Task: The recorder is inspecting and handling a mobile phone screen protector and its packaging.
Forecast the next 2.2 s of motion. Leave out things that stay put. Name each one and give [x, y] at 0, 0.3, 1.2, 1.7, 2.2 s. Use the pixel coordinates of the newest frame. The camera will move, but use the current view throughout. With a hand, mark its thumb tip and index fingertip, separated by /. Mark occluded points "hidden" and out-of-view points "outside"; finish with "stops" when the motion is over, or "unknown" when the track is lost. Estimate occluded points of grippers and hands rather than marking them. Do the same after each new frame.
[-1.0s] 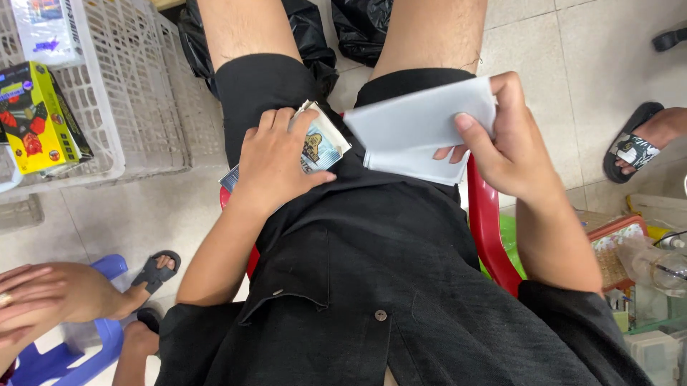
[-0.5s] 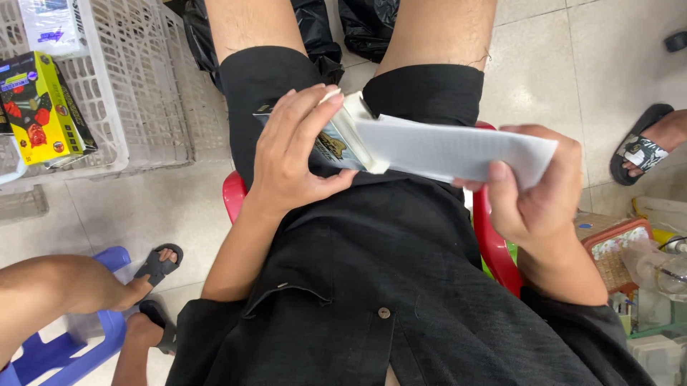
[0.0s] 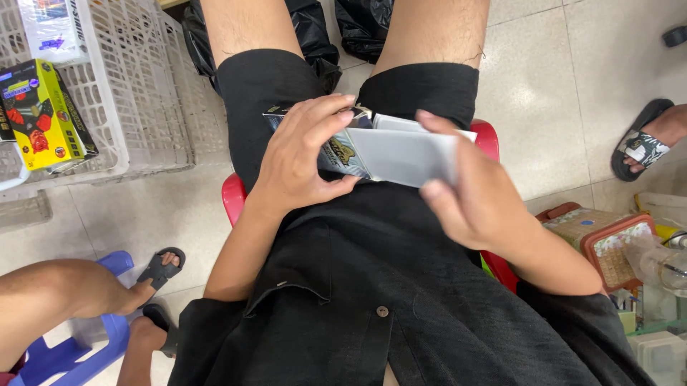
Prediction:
blue printed screen protector box: [325, 145] [329, 145] [269, 146] stops
flat white screen protector sheet: [416, 128] [416, 128] [405, 191] [378, 182] [369, 203]
left hand: [363, 169]/[343, 115] [355, 174]/[340, 100] [383, 254]/[424, 168] [377, 240]/[421, 176] [379, 240]/[412, 177]
right hand: [426, 173]/[435, 113] [417, 189]/[425, 111] [430, 187]/[459, 155] [419, 157]/[454, 143] [421, 208]/[423, 186]

